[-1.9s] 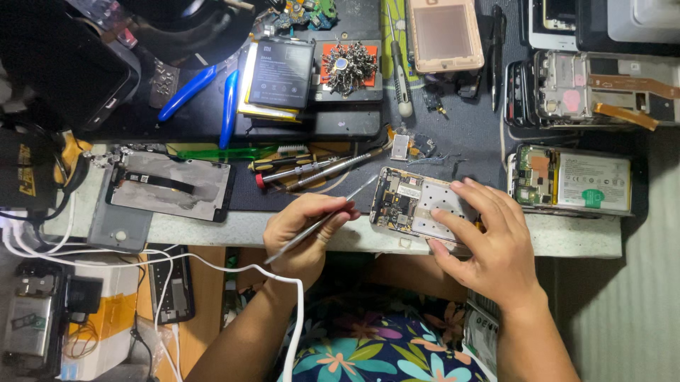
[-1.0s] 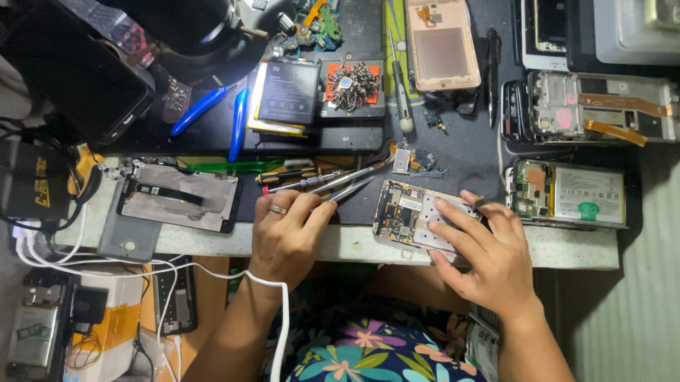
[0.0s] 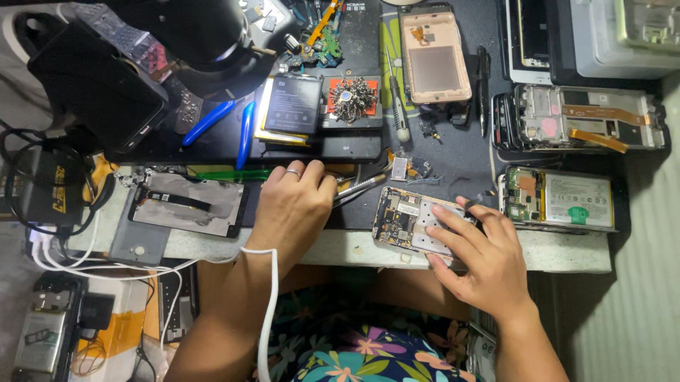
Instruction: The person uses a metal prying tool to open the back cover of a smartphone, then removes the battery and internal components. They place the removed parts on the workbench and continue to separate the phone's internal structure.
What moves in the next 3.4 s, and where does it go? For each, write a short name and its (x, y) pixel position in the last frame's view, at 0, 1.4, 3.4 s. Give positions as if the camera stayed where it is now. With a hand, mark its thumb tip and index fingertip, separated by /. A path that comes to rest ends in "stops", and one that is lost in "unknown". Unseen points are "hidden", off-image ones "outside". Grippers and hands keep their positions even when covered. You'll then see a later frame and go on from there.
left hand: (322, 192)/(323, 191) (338, 188)/(346, 166) (355, 170)/(356, 157)
right hand: (433, 253)/(433, 229) outside outside

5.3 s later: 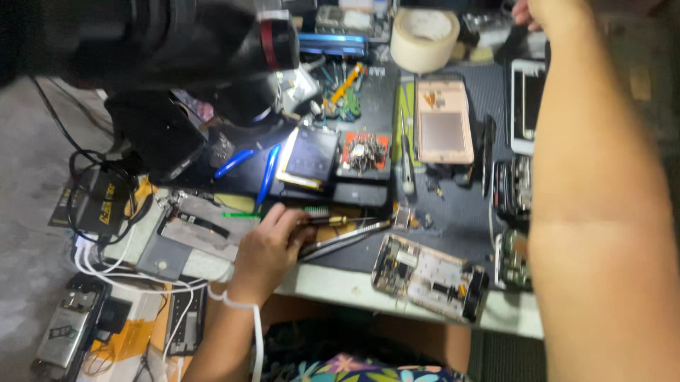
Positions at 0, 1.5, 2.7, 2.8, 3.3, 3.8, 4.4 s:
black and yellow screwdriver: (329, 221) (322, 217) (322, 226) stops
left hand: (311, 229)/(305, 218) (307, 227)/(303, 219) (321, 231)/(311, 235) stops
right hand: outside/(514, 5) (506, 19)/(510, 33) outside/(508, 26) outside/(504, 30) outside/(497, 22) outside/(500, 25) outside/(497, 26)

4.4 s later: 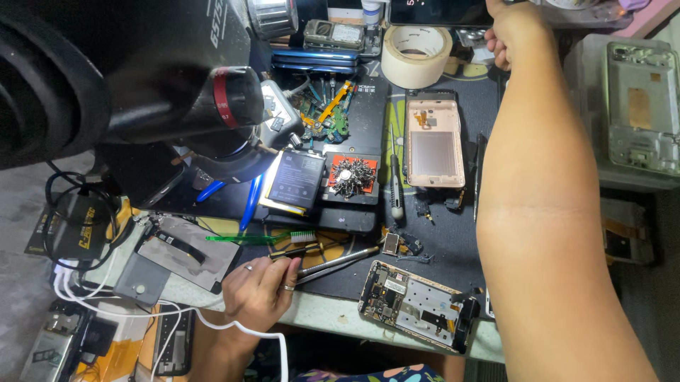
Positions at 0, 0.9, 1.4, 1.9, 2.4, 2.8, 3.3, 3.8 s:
left hand: (297, 258)/(288, 263) (308, 296)/(301, 279) (329, 301)/(316, 299) (329, 293)/(320, 289) (331, 290)/(321, 287) (330, 290)/(321, 287) (332, 297)/(323, 285) (340, 322)/(349, 313)
right hand: outside/(492, 36) (567, 40)/(560, 68) (517, 15)/(513, 36) (498, 18)/(491, 29) (495, 23)/(489, 33) (494, 24)/(491, 36) (499, 22)/(493, 33) (531, 113)/(520, 122)

